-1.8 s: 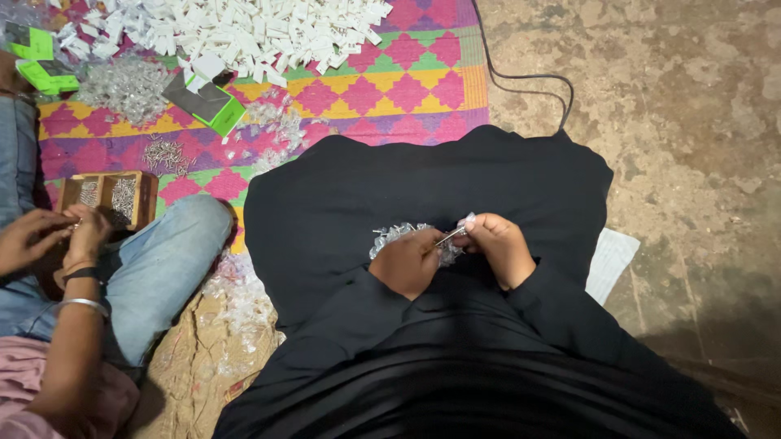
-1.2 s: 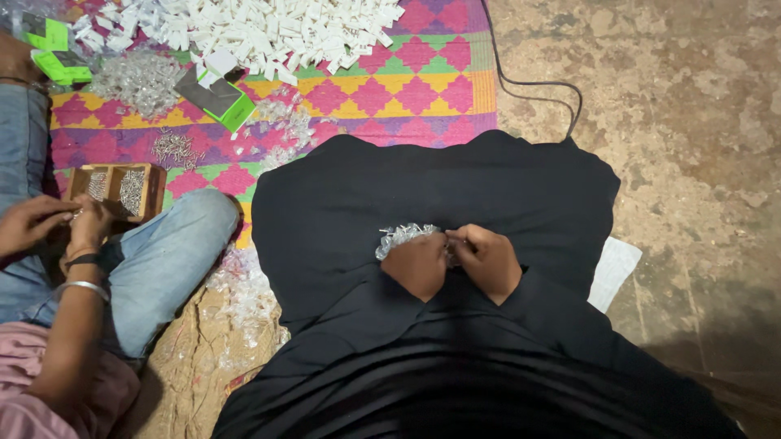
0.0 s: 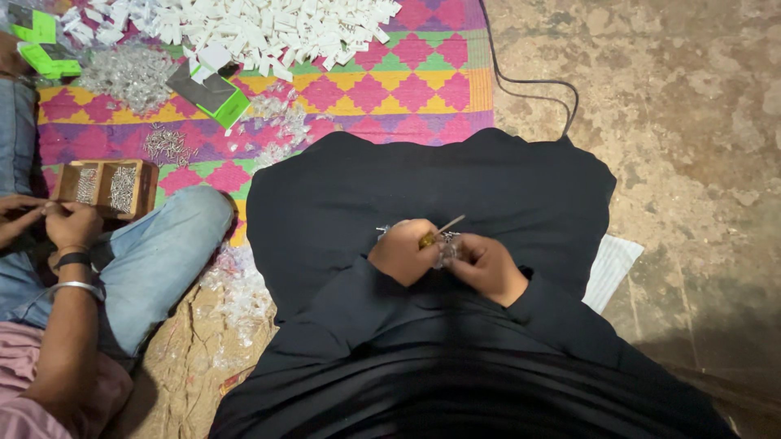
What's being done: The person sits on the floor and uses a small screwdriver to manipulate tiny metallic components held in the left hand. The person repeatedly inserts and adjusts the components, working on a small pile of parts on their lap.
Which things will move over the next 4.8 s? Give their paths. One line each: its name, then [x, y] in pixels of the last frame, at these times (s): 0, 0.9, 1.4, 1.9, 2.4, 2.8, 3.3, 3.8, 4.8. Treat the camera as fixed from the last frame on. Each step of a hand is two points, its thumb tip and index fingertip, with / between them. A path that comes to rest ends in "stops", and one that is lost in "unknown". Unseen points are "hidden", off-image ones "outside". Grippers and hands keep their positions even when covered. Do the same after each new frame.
small yellow-handled screwdriver: [436, 234] [431, 224] [434, 230] [321, 148] [420, 218] [403, 209] [274, 208] [411, 237] [438, 237]
left hand: [440, 244]/[436, 242] [421, 233]/[419, 231] [435, 234]/[432, 232] [322, 161]/[311, 159] [418, 225]/[414, 224] [394, 216]/[393, 213] [262, 221]/[262, 202] [400, 238]/[399, 239] [447, 248]/[442, 243]
right hand: [449, 261]/[446, 259] [453, 250]/[455, 254] [451, 250]/[448, 246] [442, 297]/[422, 286] [447, 291]/[431, 281] [461, 243]/[457, 237] [459, 246]/[454, 242] [463, 247]/[459, 241] [460, 250]/[459, 246]

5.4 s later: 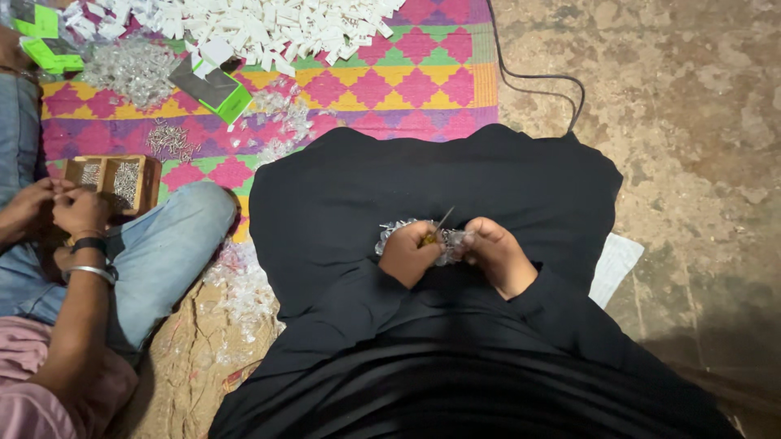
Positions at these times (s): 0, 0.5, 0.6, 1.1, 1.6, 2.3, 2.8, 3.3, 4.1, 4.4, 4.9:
small yellow-handled screwdriver: [436, 230] [438, 234] [438, 233] [446, 243] [448, 242] [448, 241] [401, 206] [436, 236] [432, 232] [440, 243] [439, 231]
left hand: [443, 246]/[443, 244] [442, 245]/[441, 240] [443, 244]/[443, 241] [443, 250]/[436, 250] [445, 250]/[449, 237] [441, 241]/[435, 245] [402, 221]/[394, 218] [442, 249]/[437, 247] [429, 240]/[424, 238] [440, 248]/[442, 241] [248, 192]/[243, 188]
right hand: [468, 235]/[464, 238] [461, 241]/[459, 244] [461, 245]/[454, 239] [456, 253]/[448, 249] [475, 226]/[467, 230] [453, 239]/[449, 236] [443, 284]/[449, 285] [452, 256]/[447, 253] [457, 245]/[455, 244] [452, 256]/[446, 252] [471, 237]/[468, 231]

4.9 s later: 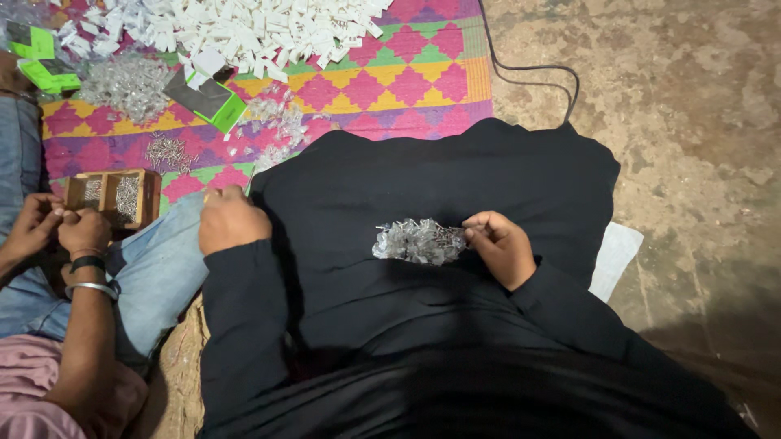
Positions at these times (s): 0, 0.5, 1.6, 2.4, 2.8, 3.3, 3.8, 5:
small yellow-handled screwdriver: [435, 227] [435, 216] [443, 229] [445, 236] [449, 241] [451, 232] [450, 236] [402, 196]
left hand: [242, 196]/[237, 193] [424, 217]/[420, 218] [448, 239]/[447, 236] [451, 243]/[445, 238] [453, 243]/[449, 239] [450, 239]/[453, 231] [442, 240]/[446, 233] [406, 206]/[401, 199]
right hand: [468, 231]/[464, 226] [471, 229]/[469, 223] [457, 243]/[456, 233] [457, 247]/[452, 245] [456, 248]/[448, 243] [478, 219]/[466, 217] [453, 233]/[449, 227] [448, 266]/[447, 266]

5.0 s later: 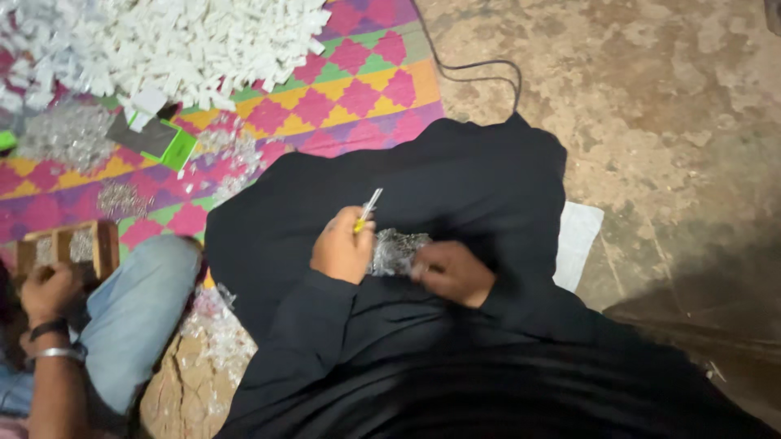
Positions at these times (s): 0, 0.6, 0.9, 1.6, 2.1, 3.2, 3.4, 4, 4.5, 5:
small yellow-handled screwdriver: [365, 213] [404, 240] [397, 235] [404, 235] [399, 243] [400, 242] stops
left hand: [369, 223]/[365, 216] [411, 255]/[408, 247] [405, 247]/[408, 246] [395, 246]/[391, 247] [399, 254]/[395, 248] [408, 248]/[401, 253] [409, 250]/[405, 250] [402, 251]/[398, 252] [407, 250]/[405, 250] [408, 250]/[408, 254]
right hand: [418, 276]/[418, 276] [417, 258]/[414, 257] [419, 253]/[415, 253] [420, 257]/[418, 259] [424, 249]/[423, 245] [420, 246]/[419, 247] [420, 243]/[418, 244] [418, 256]/[410, 243] [421, 256]/[414, 236] [418, 258]/[409, 237]

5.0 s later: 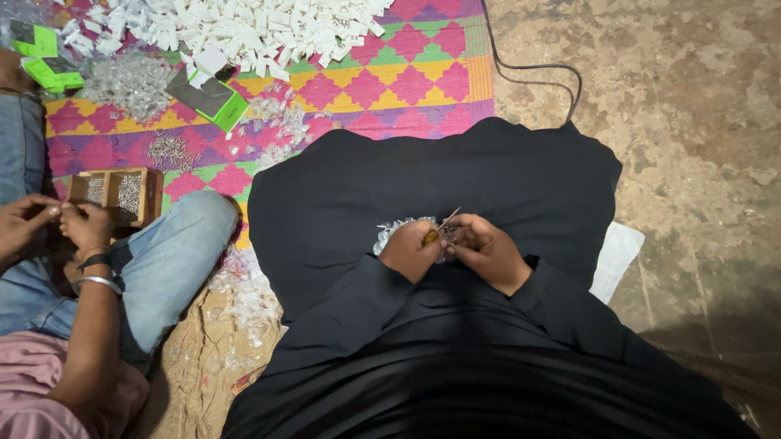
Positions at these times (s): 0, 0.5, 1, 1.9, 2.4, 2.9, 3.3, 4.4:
small yellow-handled screwdriver: [438, 228] [388, 204] [288, 202] [440, 229] [438, 233] [430, 220] [432, 224] [439, 227]
left hand: [442, 240]/[440, 244] [390, 218]/[386, 213] [295, 218]/[282, 212] [446, 240]/[442, 236] [447, 242]/[441, 236] [442, 234]/[439, 230] [441, 238]/[440, 235] [441, 238]/[443, 227]
right hand: [450, 250]/[444, 227] [463, 236]/[456, 228] [457, 244]/[454, 236] [453, 240]/[447, 241] [450, 241]/[448, 224] [453, 236]/[453, 237] [453, 235]/[448, 230] [468, 218]/[460, 223]

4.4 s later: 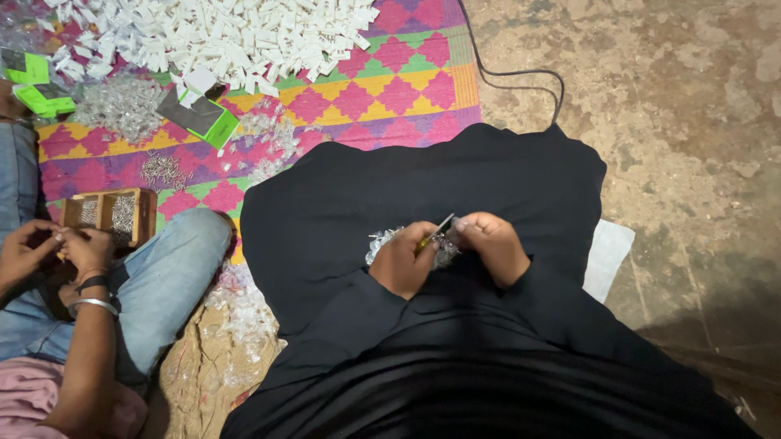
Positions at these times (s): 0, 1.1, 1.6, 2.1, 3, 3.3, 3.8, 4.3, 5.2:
small yellow-handled screwdriver: [432, 235] [441, 235] [410, 223] [427, 236] [420, 236] [422, 237] [428, 244] [431, 245] [252, 202]
left hand: [434, 246]/[436, 236] [432, 252]/[436, 247] [415, 235]/[411, 227] [431, 249]/[431, 247] [417, 244]/[413, 241] [418, 247]/[417, 244] [431, 249]/[429, 248] [435, 252]/[433, 250] [252, 219]/[243, 218]
right hand: [462, 225]/[455, 230] [452, 232]/[444, 222] [433, 265]/[438, 267] [442, 250]/[437, 255] [445, 245]/[445, 244] [445, 246]/[447, 243] [442, 243]/[438, 245] [441, 259]/[437, 253] [450, 251]/[448, 244]

